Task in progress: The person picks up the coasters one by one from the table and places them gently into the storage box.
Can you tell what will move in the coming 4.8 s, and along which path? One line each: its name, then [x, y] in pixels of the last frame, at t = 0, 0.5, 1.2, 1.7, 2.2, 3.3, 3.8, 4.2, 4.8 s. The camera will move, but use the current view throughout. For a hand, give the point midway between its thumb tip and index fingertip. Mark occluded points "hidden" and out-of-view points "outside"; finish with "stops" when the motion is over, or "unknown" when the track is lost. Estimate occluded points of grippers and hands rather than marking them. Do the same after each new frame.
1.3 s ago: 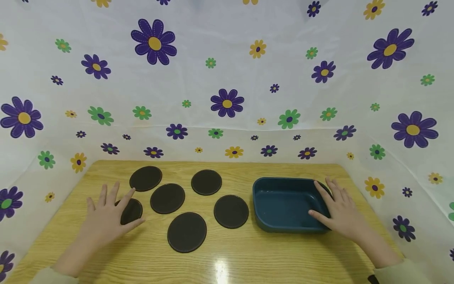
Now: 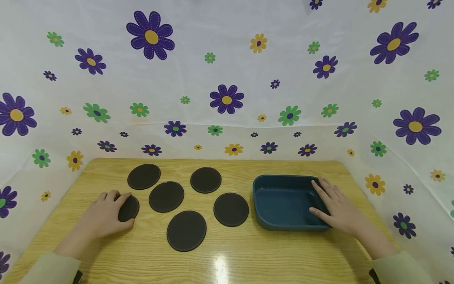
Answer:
round black coaster: [123, 210] [139, 201] [184, 190] [221, 187] [257, 194] [273, 206] stops
left hand: [138, 205] [153, 197] [196, 188] [232, 187] [267, 193] [286, 203] [270, 193] [251, 192] [245, 208]

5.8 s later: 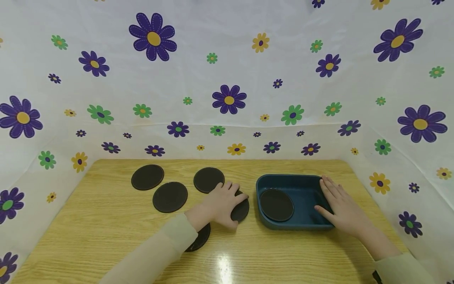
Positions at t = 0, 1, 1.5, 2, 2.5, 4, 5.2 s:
round black coaster: [232, 207] [253, 190] [273, 192] [282, 198] [279, 203] stops
left hand: [244, 207] [264, 191] [283, 195] [293, 198] [292, 204] [262, 187] [227, 176]

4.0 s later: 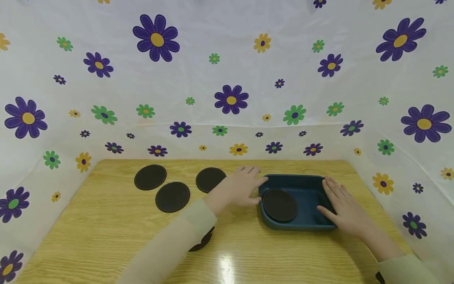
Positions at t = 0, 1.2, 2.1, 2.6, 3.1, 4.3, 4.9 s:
round black coaster: [211, 180] [211, 180] [212, 180] [212, 180] [220, 179] [253, 181] [273, 189]
left hand: [264, 187] [229, 176] [225, 179] [225, 180] [231, 178] [264, 184] [283, 192]

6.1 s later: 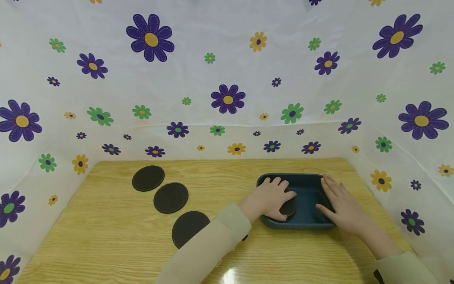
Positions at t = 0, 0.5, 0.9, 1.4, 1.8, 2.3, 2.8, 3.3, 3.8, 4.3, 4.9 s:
round black coaster: [192, 230] [192, 230] [192, 230] [192, 230] [192, 230] [192, 230] [192, 230] [192, 230] [192, 231] [193, 230] [202, 227]
left hand: [291, 204] [288, 202] [285, 200] [272, 201] [255, 204] [236, 211] [224, 221] [212, 231] [210, 232] [210, 231] [219, 229]

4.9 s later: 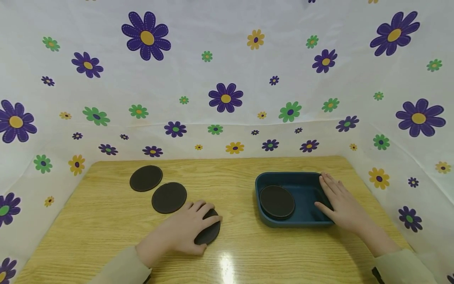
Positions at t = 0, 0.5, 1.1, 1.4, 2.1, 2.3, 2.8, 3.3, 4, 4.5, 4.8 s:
round black coaster: [201, 226] [213, 220] [227, 211] [237, 206] [260, 197] [267, 197] [279, 198] [279, 200] stops
left hand: [218, 228] [228, 222] [241, 213] [249, 208] [271, 200] [278, 200] [290, 201] [293, 202] [290, 200] [279, 200] [263, 200]

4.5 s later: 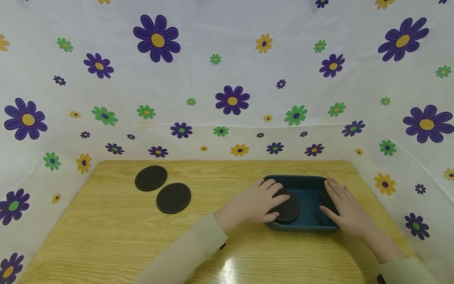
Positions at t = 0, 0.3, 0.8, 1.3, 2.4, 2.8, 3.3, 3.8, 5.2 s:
round black coaster: [174, 198] [174, 198] [174, 198] [174, 198] [174, 198] [174, 197] [180, 196] [201, 194] [272, 193]
left hand: [283, 203] [268, 202] [244, 202] [223, 201] [190, 195] [189, 196] [194, 196] [215, 195] [282, 196]

